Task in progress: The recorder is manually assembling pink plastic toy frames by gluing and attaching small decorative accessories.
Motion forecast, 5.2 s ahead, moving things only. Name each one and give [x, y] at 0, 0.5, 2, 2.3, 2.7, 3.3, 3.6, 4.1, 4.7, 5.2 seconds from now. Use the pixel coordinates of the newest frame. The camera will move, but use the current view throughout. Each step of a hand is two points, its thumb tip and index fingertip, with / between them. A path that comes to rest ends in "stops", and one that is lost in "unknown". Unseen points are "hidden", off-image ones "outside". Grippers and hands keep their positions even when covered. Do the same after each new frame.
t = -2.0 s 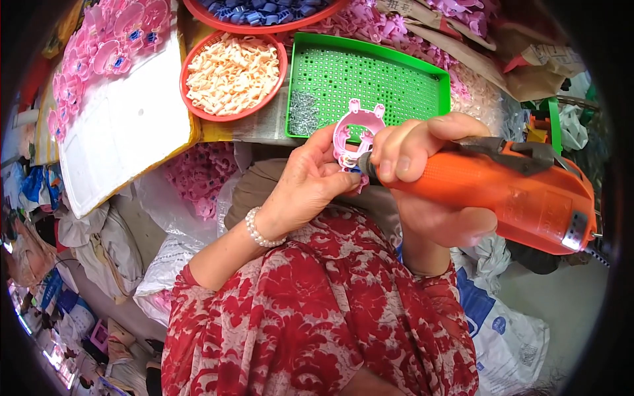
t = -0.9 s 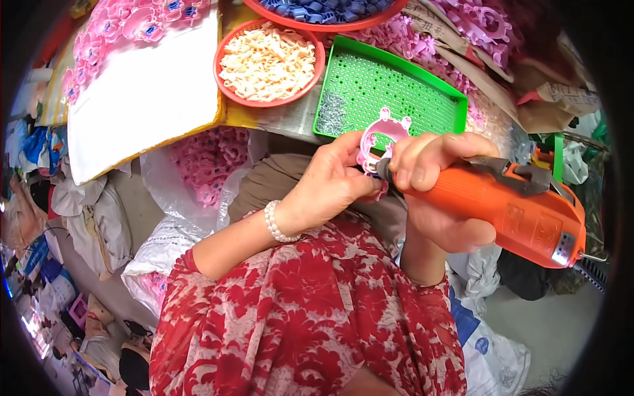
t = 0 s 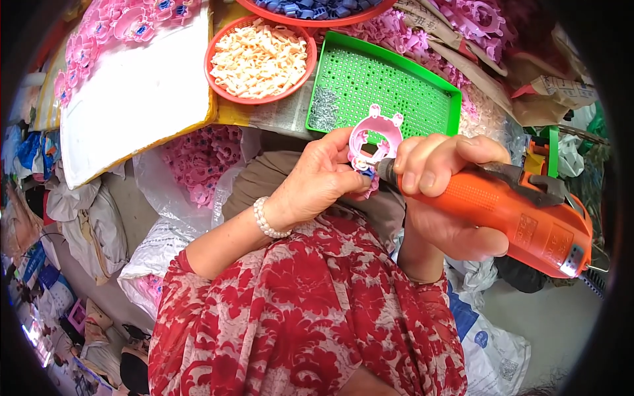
orange electric screwdriver: [493, 208] [493, 208] [491, 209] [486, 197] [483, 212] [482, 212] [483, 215] [486, 208] [483, 223] [482, 224]
right hand: [502, 270]/[480, 141] [502, 274]/[479, 141] [503, 273]/[480, 140] [499, 257]/[465, 127] [478, 268]/[452, 142] [478, 267]/[463, 143] [483, 268]/[466, 145] [499, 256]/[484, 145] [488, 272]/[475, 151] [481, 268]/[464, 156]

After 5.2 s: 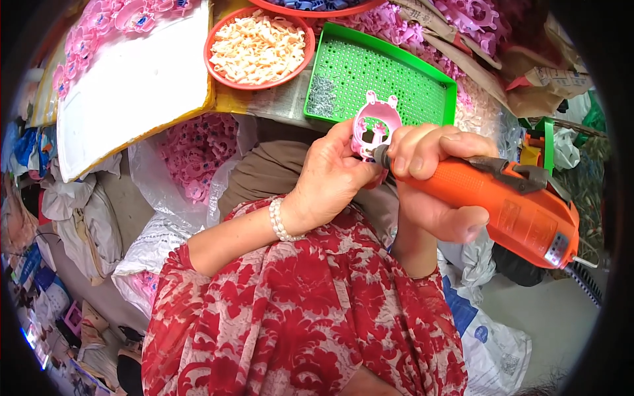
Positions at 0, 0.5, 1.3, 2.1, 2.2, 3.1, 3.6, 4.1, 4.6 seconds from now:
pink plastic toy body shell: [375, 133] [376, 139] [380, 156] [374, 159] [373, 157] [375, 128] [367, 130] [331, 139] [392, 165]
orange electric screwdriver: [485, 197] [487, 202] [517, 223] [517, 211] [518, 212] [522, 68] [504, 29] [495, 1] [495, 1]
small pink toy arm: hidden hidden hidden hidden hidden hidden [397, 140] [365, 136] [424, 153]
small cream plastic connector: [366, 151] [365, 158] [367, 171] [359, 172] [358, 172] [354, 140] hidden hidden hidden
left hand: [381, 169]/[382, 127] [380, 175]/[380, 130] [377, 177]/[384, 146] [375, 186]/[381, 138] [374, 185]/[379, 137] [368, 164]/[366, 94] [335, 151]/[370, 103] [274, 67]/[367, 136] [380, 164]/[397, 137]
right hand: [487, 244]/[463, 131] [483, 245]/[464, 124] [514, 284]/[514, 150] [513, 274]/[507, 147] [515, 274]/[509, 147] [481, 67]/[488, 55] [459, 33]/[484, 30] [459, 130]/[474, 109] [429, 174]/[438, 157]

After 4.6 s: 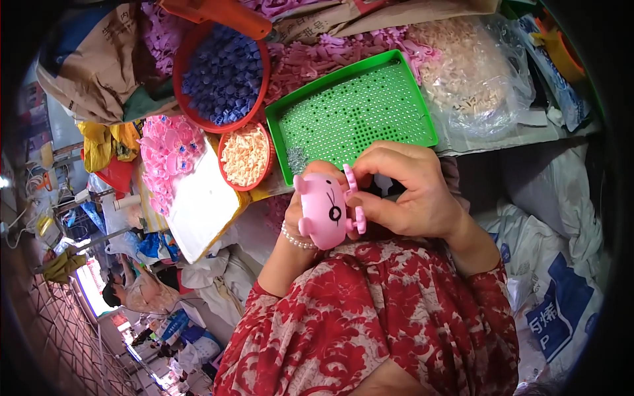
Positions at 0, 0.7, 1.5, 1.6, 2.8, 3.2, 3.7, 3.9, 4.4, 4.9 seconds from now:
pink plastic toy body shell: [325, 209] [325, 225] [347, 233] [347, 233] [335, 216] [344, 196] [348, 184] [344, 188] [344, 196] [343, 188]
small pink toy arm: [351, 180] [377, 203] [410, 166] [410, 166] [388, 125] [425, 122] [475, 127] [474, 134] [475, 146] [407, 111]
left hand: [299, 220]/[329, 179] [324, 205]/[340, 188] [350, 216]/[360, 199] [350, 217]/[360, 199] [339, 219]/[349, 182] [347, 178]/[374, 169] [324, 185]/[364, 172] [323, 192]/[361, 172] [331, 207]/[355, 184] [323, 200]/[339, 177]
right hand: [355, 202]/[357, 179] [383, 207]/[388, 187] [426, 172]/[405, 172] [426, 171]/[405, 172] [402, 127]/[409, 126] [430, 124]/[428, 122] [484, 134]/[475, 134] [484, 136]/[469, 137] [484, 149]/[472, 155] [409, 120]/[418, 119]

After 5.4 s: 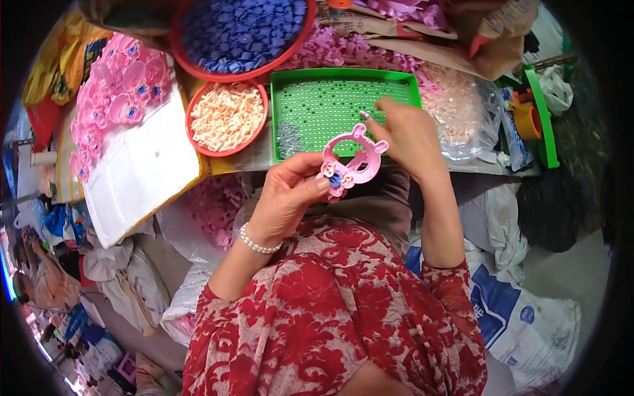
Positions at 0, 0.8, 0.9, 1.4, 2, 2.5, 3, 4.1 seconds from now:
pink plastic toy body shell: [351, 162] [357, 144] [360, 145] [363, 145] [359, 143] [361, 144] [353, 147] [336, 133]
small cream plastic connector: [328, 171] hidden hidden hidden hidden hidden [341, 166] [363, 154]
left hand: [328, 180]/[335, 158] [339, 177]/[337, 151] [341, 175]/[339, 151] [341, 168]/[342, 153] [340, 171]/[340, 152] [335, 169]/[341, 149] [328, 175]/[343, 149] [312, 157]/[321, 124]
right hand: [374, 120]/[382, 114] [359, 177]/[349, 163] [357, 178]/[350, 163] [360, 175]/[351, 161] [357, 172]/[352, 154] [358, 172]/[353, 157] [350, 177]/[348, 162] [370, 160]/[374, 154]

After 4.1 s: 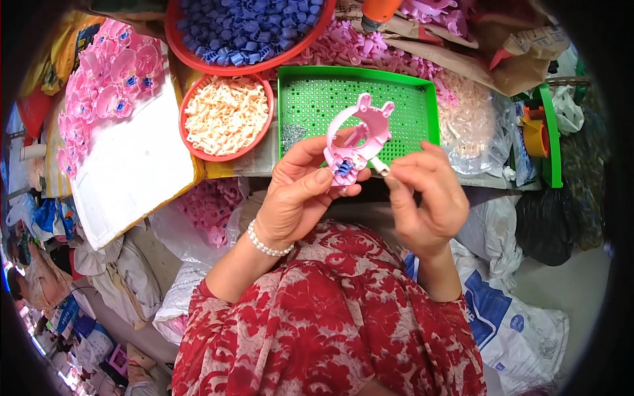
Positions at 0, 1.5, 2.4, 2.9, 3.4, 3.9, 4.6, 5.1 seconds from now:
pink plastic toy body shell: [355, 145] [307, 134] [308, 132] [307, 133] [314, 139] [319, 142] stops
small cream plastic connector: [382, 170] [372, 149] [392, 139] [421, 137] [434, 143] [445, 148] [441, 158] [437, 158]
left hand: [326, 170]/[337, 132] [281, 166]/[290, 127] [282, 164]/[293, 127] [277, 164]/[291, 129] [283, 169]/[300, 132] [289, 172]/[303, 135] [290, 173]/[304, 138] [295, 172]/[307, 138]
right hand: [389, 176]/[395, 172] [386, 154]/[384, 145] [399, 143]/[395, 136] [430, 134]/[426, 130] [450, 131]/[440, 139] [455, 140]/[444, 142] [454, 146]/[438, 142] [450, 145]/[438, 142]

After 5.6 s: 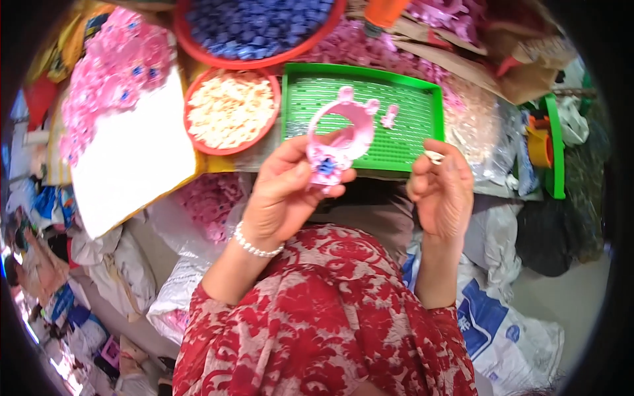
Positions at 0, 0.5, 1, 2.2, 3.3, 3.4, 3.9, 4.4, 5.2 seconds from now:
pink plastic toy body shell: [339, 138] [347, 143] [349, 141] [353, 147] [353, 157] [353, 158] [352, 161] [353, 157] [353, 155]
small cream plastic connector: [434, 156] [370, 176] [333, 165] [335, 165] hidden hidden [342, 174] [341, 171] hidden
left hand: [304, 162]/[326, 135] [309, 162]/[328, 138] [319, 171]/[329, 149] [319, 170]/[332, 154] [326, 174]/[338, 165] stops
right hand: [449, 155]/[427, 140] [384, 177]/[381, 162] [352, 170]/[348, 163] [360, 168]/[349, 160] [360, 178]/[351, 166] [363, 179]/[352, 169] [359, 177]/[360, 170] [359, 177]/[359, 167] [351, 178]/[357, 171]

